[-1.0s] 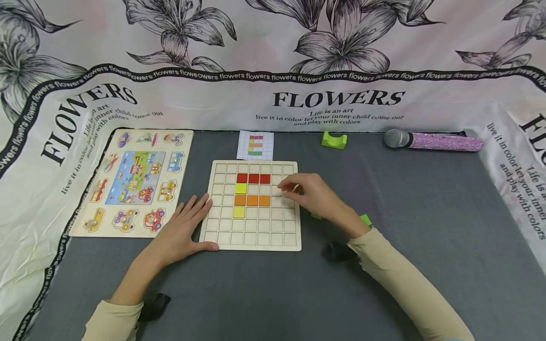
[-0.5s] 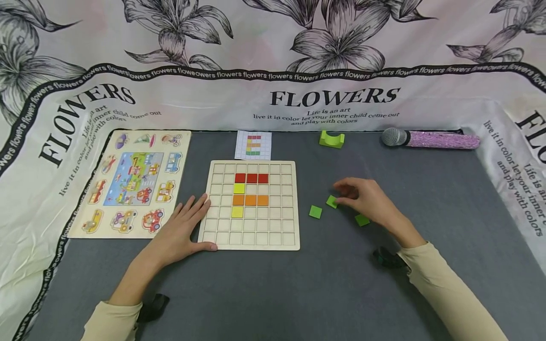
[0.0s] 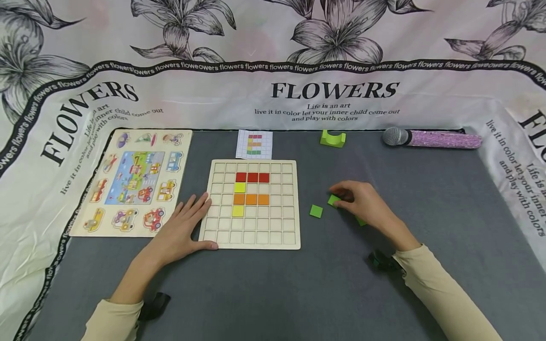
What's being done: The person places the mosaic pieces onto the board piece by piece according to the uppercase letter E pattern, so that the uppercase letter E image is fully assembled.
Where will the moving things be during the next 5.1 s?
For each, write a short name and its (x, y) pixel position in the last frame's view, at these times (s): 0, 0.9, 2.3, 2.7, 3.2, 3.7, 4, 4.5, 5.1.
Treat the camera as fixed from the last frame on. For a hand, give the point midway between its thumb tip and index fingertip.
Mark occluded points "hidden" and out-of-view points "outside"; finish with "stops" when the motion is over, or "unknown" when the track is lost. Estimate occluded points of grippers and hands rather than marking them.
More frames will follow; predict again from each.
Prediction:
green square mosaic tile: (334, 201) (303, 199) (254, 208) (252, 208) (238, 211) (240, 220) stops
right hand: (334, 198) (303, 194) (253, 203) (251, 204) (240, 207) (240, 214) (239, 215) (240, 215) (304, 199)

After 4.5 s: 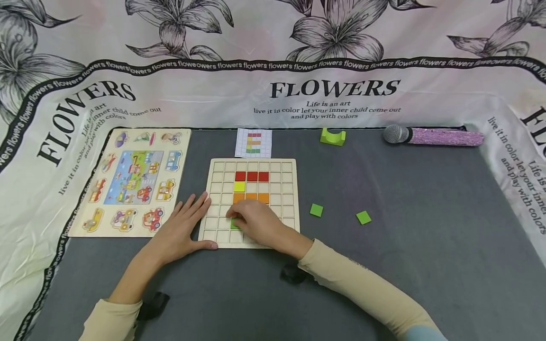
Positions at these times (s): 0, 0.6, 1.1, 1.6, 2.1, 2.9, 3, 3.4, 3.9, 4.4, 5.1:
green square mosaic tile: (317, 210) (315, 211) (314, 212) (293, 215) (253, 220) (249, 224) stops
green square mosaic tile: (363, 217) (363, 217) (363, 217) (363, 217) (363, 217) (363, 217) (363, 217) (364, 217) (364, 218) (351, 216) (270, 219)
right hand: (236, 219) (302, 204) (315, 210) (295, 210) (255, 216) (252, 219) (258, 215) (324, 202) (362, 216) (349, 209) (274, 214)

